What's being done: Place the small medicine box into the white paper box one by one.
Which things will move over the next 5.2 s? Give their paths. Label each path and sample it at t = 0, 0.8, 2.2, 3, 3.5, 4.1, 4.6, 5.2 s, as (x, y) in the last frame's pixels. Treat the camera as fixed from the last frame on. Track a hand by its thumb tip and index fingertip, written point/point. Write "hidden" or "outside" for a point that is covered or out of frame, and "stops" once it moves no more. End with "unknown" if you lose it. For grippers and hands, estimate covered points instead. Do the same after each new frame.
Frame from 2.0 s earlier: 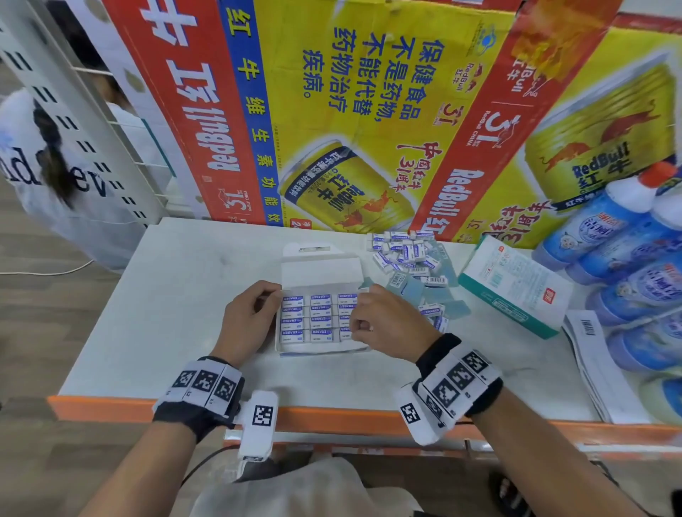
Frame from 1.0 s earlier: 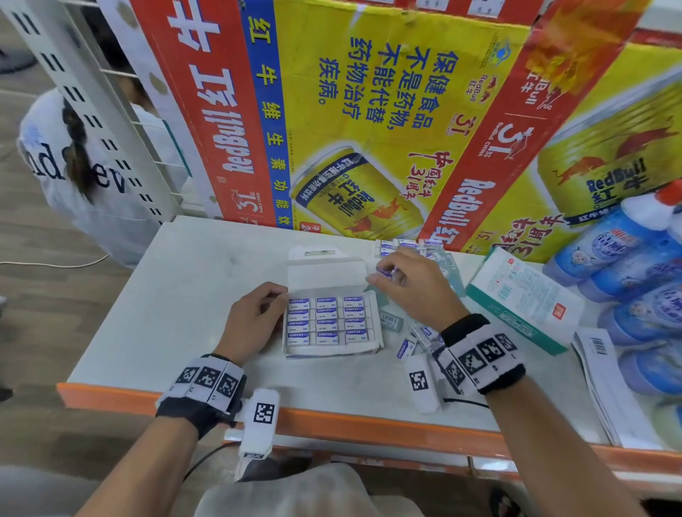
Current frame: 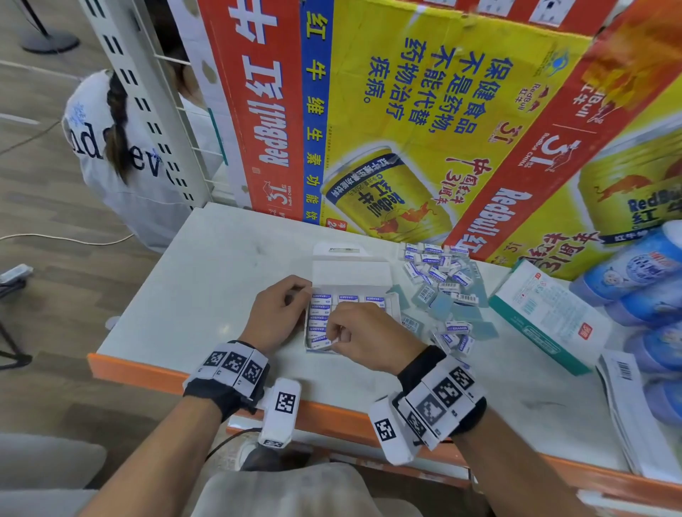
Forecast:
small blue-and-white medicine box: hidden hidden (398, 283) (349, 345) stops
small blue-and-white medicine box: hidden hidden hidden hidden hidden (458, 328) (410, 316) (380, 345)
right hand: (338, 339)/(333, 341) (364, 303)/(356, 306) (390, 288)/(383, 278) (358, 341)/(350, 336) (354, 337)/(354, 343) (456, 334)/(441, 326) (419, 318)/(418, 309) (393, 340)/(389, 339)

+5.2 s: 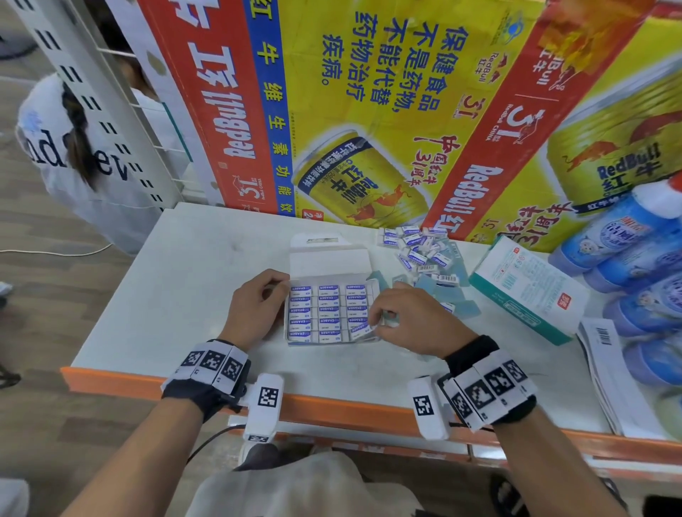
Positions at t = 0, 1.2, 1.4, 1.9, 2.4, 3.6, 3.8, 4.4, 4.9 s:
small blue-and-white medicine box: hidden hidden hidden (387, 240) (394, 259) (298, 288) stops
right hand: (375, 326)/(370, 326) (364, 324)/(368, 322) (407, 275)/(401, 278) (397, 249)/(380, 230) (396, 258)/(396, 251) (312, 284)/(306, 291) (307, 286)/(305, 291) (392, 266)/(376, 251) (374, 266)/(375, 255)

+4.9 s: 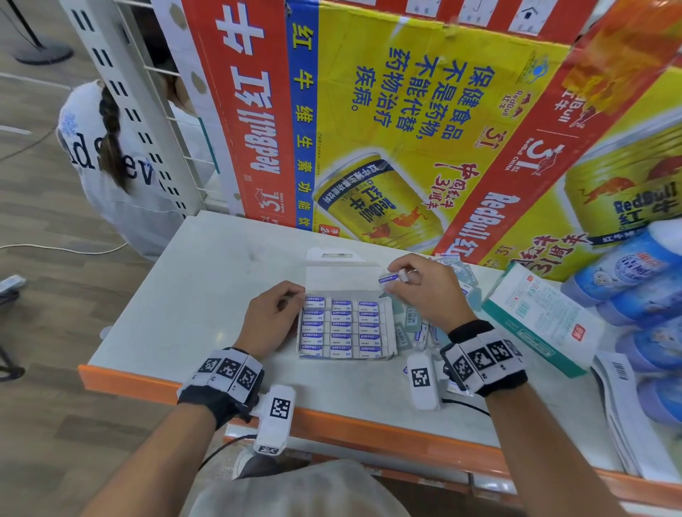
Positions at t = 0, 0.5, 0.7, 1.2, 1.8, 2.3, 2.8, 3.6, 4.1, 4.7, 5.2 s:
small blue-and-white medicine box: (392, 277) (345, 302) stops
small blue-and-white medicine box: hidden hidden hidden hidden (406, 271) (385, 277) (369, 302) stops
small blue-and-white medicine box: hidden hidden hidden hidden hidden hidden hidden hidden (422, 283) (384, 280) (320, 310)
right hand: (389, 285)/(390, 274) (342, 302)/(350, 293) (340, 300)/(347, 293) (353, 295)/(353, 297) (403, 277)/(397, 265) (386, 285)/(385, 270) (378, 305)/(372, 301) (384, 286)/(377, 288) (433, 286)/(411, 280) (397, 286)/(397, 281) (334, 314)/(331, 302)

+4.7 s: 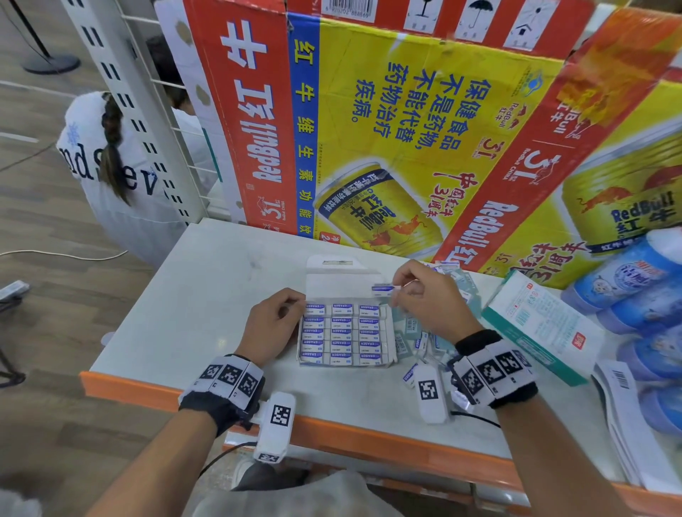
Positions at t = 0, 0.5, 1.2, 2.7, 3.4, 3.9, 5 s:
small blue-and-white medicine box: (384, 288) (320, 317) (313, 319) stops
small blue-and-white medicine box: hidden hidden hidden (378, 297) (343, 321) stops
right hand: (397, 293)/(396, 289) (334, 321)/(331, 309) (326, 322)/(327, 324) (376, 307)/(368, 290) (350, 321)/(345, 315) (350, 317)/(344, 315) (408, 282)/(401, 273)

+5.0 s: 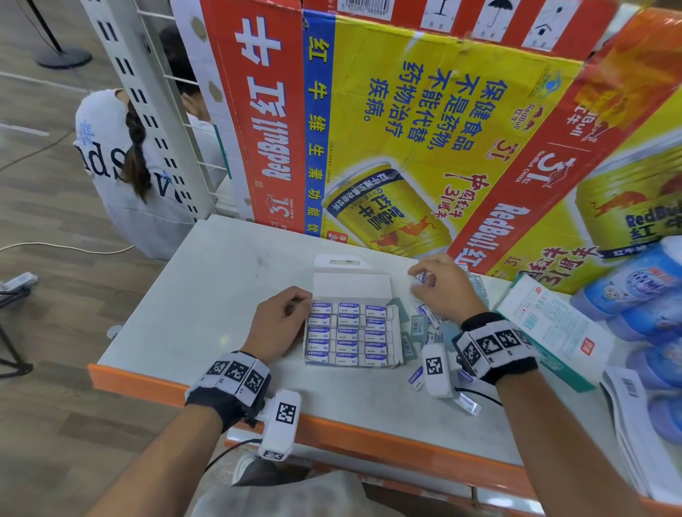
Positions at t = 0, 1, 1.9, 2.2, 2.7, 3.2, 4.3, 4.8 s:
small blue-and-white medicine box: (423, 278) (377, 321) stops
small blue-and-white medicine box: hidden hidden hidden (435, 285) (428, 280) (394, 283) (318, 332) (318, 331)
right hand: (415, 284)/(408, 274) (385, 325)/(375, 317) (446, 293)/(424, 283) (442, 290)/(429, 282) (430, 285)/(415, 277) (404, 285)/(402, 281) (328, 327)/(326, 327) (419, 302)/(419, 291)

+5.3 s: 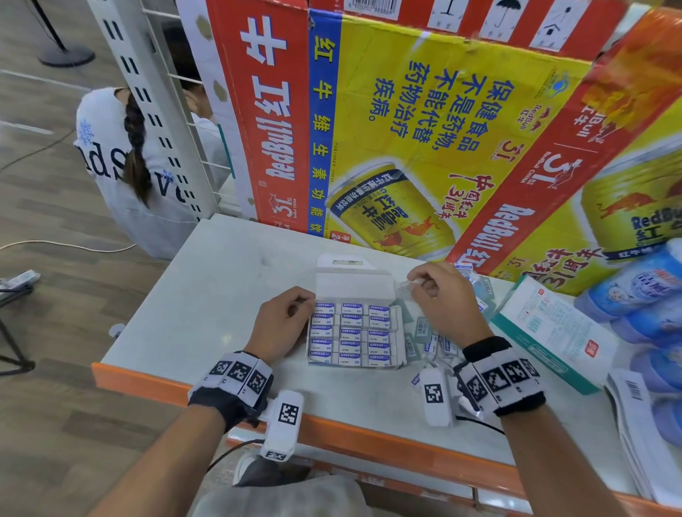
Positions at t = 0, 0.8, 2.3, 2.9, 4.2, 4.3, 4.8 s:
small blue-and-white medicine box: (411, 282) (350, 333) stops
small blue-and-white medicine box: hidden hidden (441, 323) (443, 315) (380, 334) stops
right hand: (415, 283)/(408, 280) (363, 334)/(366, 335) (449, 327)/(432, 310) (453, 309)/(444, 308) (387, 330)/(390, 325) stops

